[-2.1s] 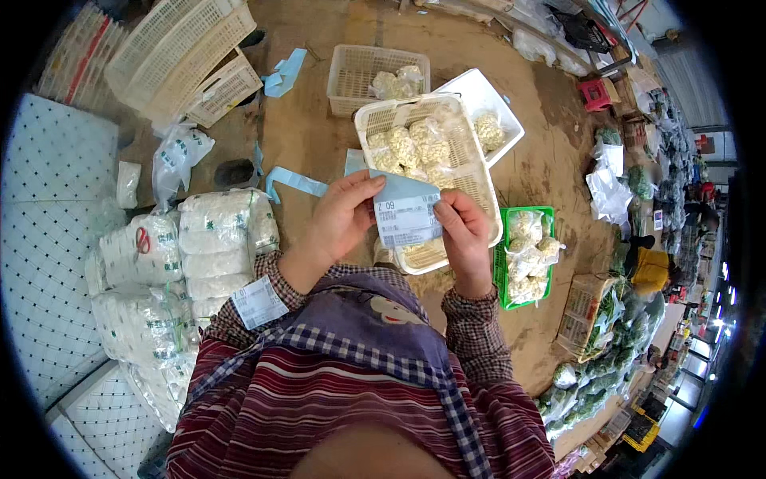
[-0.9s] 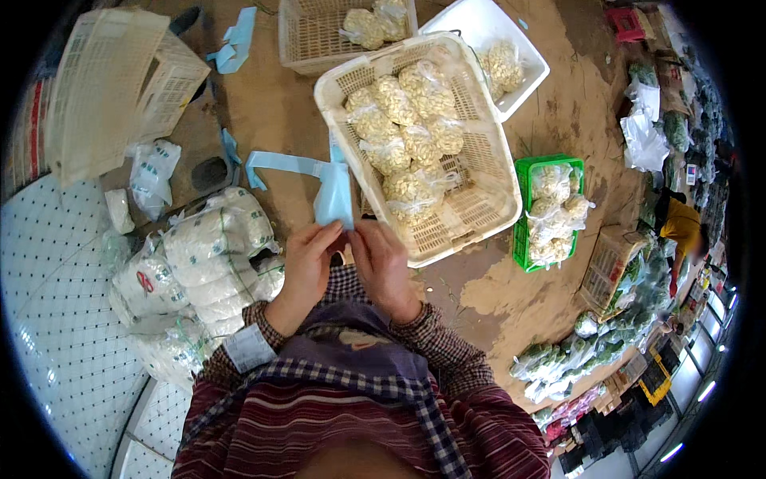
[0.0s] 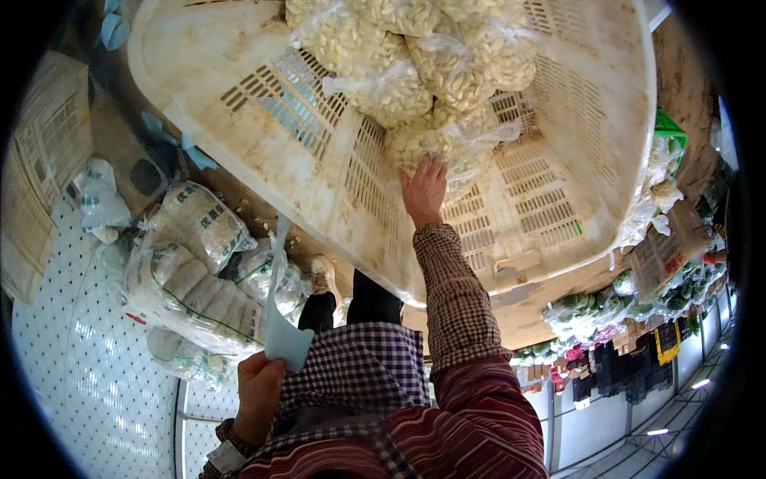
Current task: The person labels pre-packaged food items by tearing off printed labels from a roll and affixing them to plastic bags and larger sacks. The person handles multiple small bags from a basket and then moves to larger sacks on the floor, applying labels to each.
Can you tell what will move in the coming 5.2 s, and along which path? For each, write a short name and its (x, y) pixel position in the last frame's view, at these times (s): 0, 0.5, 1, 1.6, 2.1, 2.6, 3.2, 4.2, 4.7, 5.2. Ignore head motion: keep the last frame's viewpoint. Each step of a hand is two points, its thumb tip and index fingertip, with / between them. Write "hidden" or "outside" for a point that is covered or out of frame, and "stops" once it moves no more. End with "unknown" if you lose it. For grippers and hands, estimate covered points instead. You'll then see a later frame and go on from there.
long blue label backing strip: (280, 314) (285, 314) (297, 310) (291, 322) (298, 432) outside outside (375, 451) (391, 408) (365, 422)
clear bag of peeled garlic: (440, 144) (440, 144) (442, 147) (482, 216) (636, 266) (636, 266) hidden hidden hidden hidden
white printed label: hidden (416, 170) (430, 158) (522, 286) hidden hidden hidden hidden hidden hidden
left hand: (278, 362)/(284, 357) (285, 362)/(292, 352) (289, 362)/(296, 352) (279, 374)/(280, 366) (279, 437)/(277, 435) outside/(377, 478) (385, 463)/(385, 461) (389, 451)/(384, 448) (393, 432)/(389, 428) unknown
right hand: (410, 169)/(423, 158) (428, 144)/(418, 163) (439, 176)/(461, 171) (527, 339)/(525, 338) (568, 372)/(570, 368) outside outside (360, 457)/(357, 449) (333, 428)/(332, 425) (339, 406)/(340, 404)

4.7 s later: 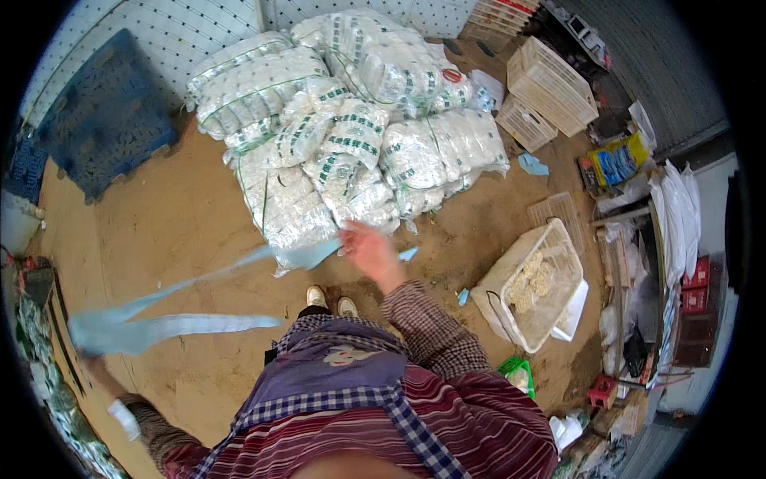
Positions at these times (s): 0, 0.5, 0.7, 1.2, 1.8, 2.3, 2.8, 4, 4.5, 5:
long blue label backing strip: (138, 329) (145, 277) (152, 248) (289, 212) (306, 265) (290, 294) (312, 257) (437, 201) (482, 154) (499, 167)
right hand: (367, 226)/(354, 222) (349, 238)/(343, 241) (389, 207)/(384, 209) (392, 82)/(398, 70) (385, 86)/(389, 70) (397, 209)/(399, 212) (440, 176)/(439, 169) (505, 151)/(500, 150) (504, 170)/(498, 163) (495, 141)/(494, 136)

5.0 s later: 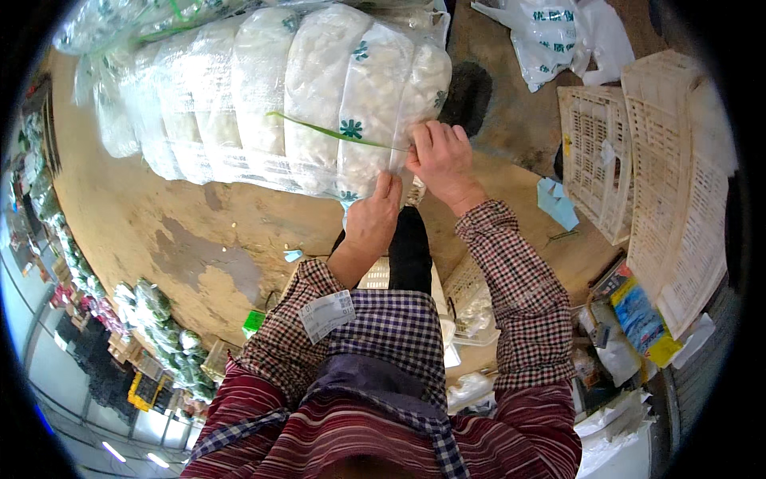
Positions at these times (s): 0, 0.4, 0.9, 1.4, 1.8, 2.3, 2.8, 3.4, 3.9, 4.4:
long blue label backing strip: (346, 213) (349, 220) (356, 215) (358, 273) (318, 287) (320, 302) (318, 283) (382, 273) (384, 220) (284, 217)
thin green strip: (337, 133) (337, 133) (480, 79) hidden hidden hidden hidden hidden hidden hidden
left hand: (388, 203)/(391, 181) (396, 205)/(395, 187) (389, 210)/(387, 186) (384, 347)/(361, 315) (300, 398)/(298, 388) (325, 344)/(323, 324) (317, 336)/(293, 261) (326, 363)/(328, 348) (307, 347)/(302, 339) (310, 344)/(312, 322)
right hand: (418, 146)/(421, 134) (503, 76)/(517, 66) (515, 38)/(521, 26) (370, 228)/(338, 240) (295, 235)/(259, 218) (301, 310)/(254, 222) (300, 299)/(284, 234) (477, 198)/(464, 130) unknown

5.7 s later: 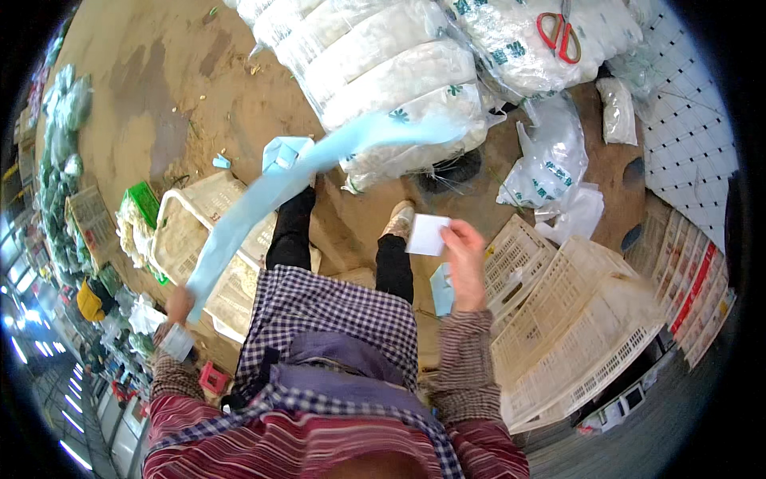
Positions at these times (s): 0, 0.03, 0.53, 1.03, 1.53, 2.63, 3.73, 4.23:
long blue label backing strip: (257, 204) (250, 216) (304, 209) (324, 173) (326, 171) stops
white printed label: (427, 235) (444, 237) (417, 200) (476, 218) (454, 200) (421, 158) stops
left hand: (211, 295)/(209, 290) (198, 306)/(195, 302) (385, 198)/(393, 178) (389, 183)/(397, 173) (377, 192)/(388, 176) (383, 196)/(392, 181) (388, 192)/(393, 174) (389, 192)/(403, 159)
right hand: (434, 236)/(431, 234) (454, 236)/(452, 234) (429, 195)/(425, 160) (475, 209)/(475, 192) (465, 193)/(460, 176) (426, 183)/(417, 178) (449, 167)/(462, 152) (460, 157)/(467, 145)

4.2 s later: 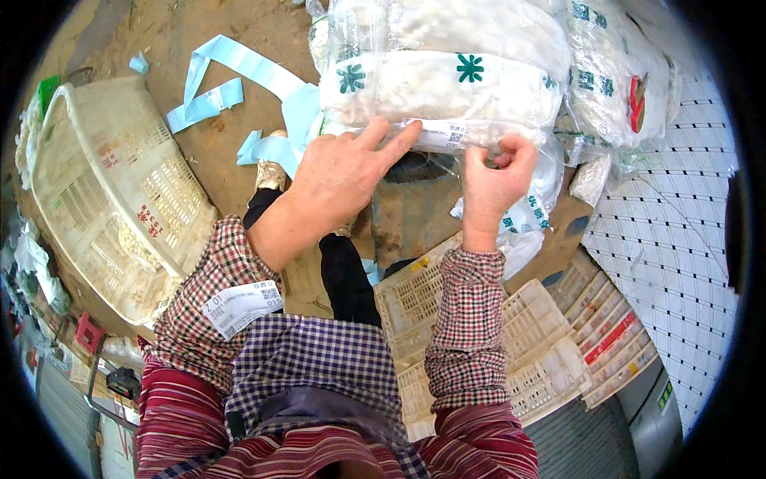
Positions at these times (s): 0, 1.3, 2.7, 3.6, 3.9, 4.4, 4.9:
long blue label backing strip: (281, 86) (289, 186) (107, 21) (201, 188) (238, 205) (289, 73) (282, 57)
white printed label: hidden hidden (81, 145) (295, 301) (324, 295) (473, 89) (489, 156)
left hand: (367, 163)/(417, 121) (269, 191)/(287, 124) (73, 197)/(115, 110) (264, 311)/(291, 282) (296, 303)/(321, 278) (396, 149)/(392, 139) (339, 143)/(333, 139)
right hand: (484, 153)/(503, 143) (309, 255)/(320, 198) outside/(125, 25) (324, 278)/(320, 262) (359, 264)/(354, 256) (508, 86)/(463, 69) (517, 169)/(516, 151)

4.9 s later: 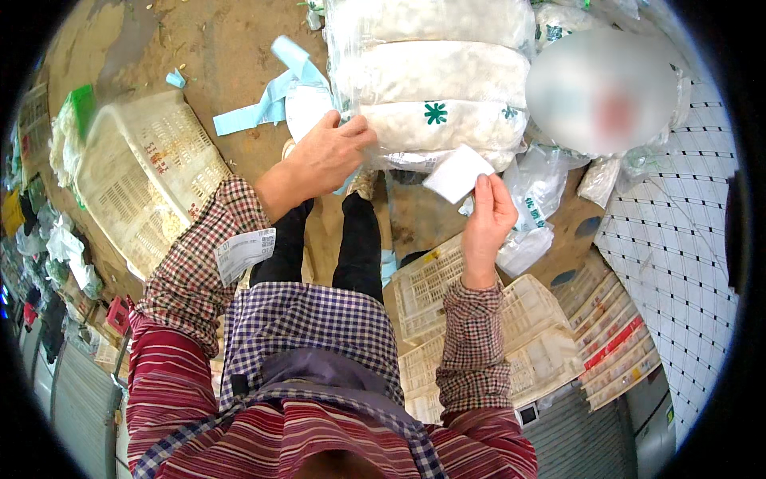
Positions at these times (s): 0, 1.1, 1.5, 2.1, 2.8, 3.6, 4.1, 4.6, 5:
long blue label backing strip: (302, 102) (296, 143) (290, 148) (289, 170) (306, 121) (307, 121) (307, 111) (308, 96) (297, 94)
white printed label: (458, 174) (410, 147) (404, 147) (406, 146) (399, 154) (397, 155) (401, 148) (398, 148) (397, 140)
left hand: (347, 165)/(343, 162) (306, 200)/(305, 190) (315, 207)/(325, 174) (368, 177)/(384, 144) (357, 163)/(380, 142) (349, 167)/(378, 142) (374, 141)/(382, 106) (357, 127)/(362, 117) (336, 129)/(347, 123)
right hand: (481, 184)/(482, 168) (427, 156)/(428, 159) (422, 154)/(423, 165) (441, 143)/(436, 151) (426, 165)/(427, 165) (425, 164)/(432, 156) (422, 147)/(466, 119) (392, 168)/(394, 164) (434, 124)/(424, 124)

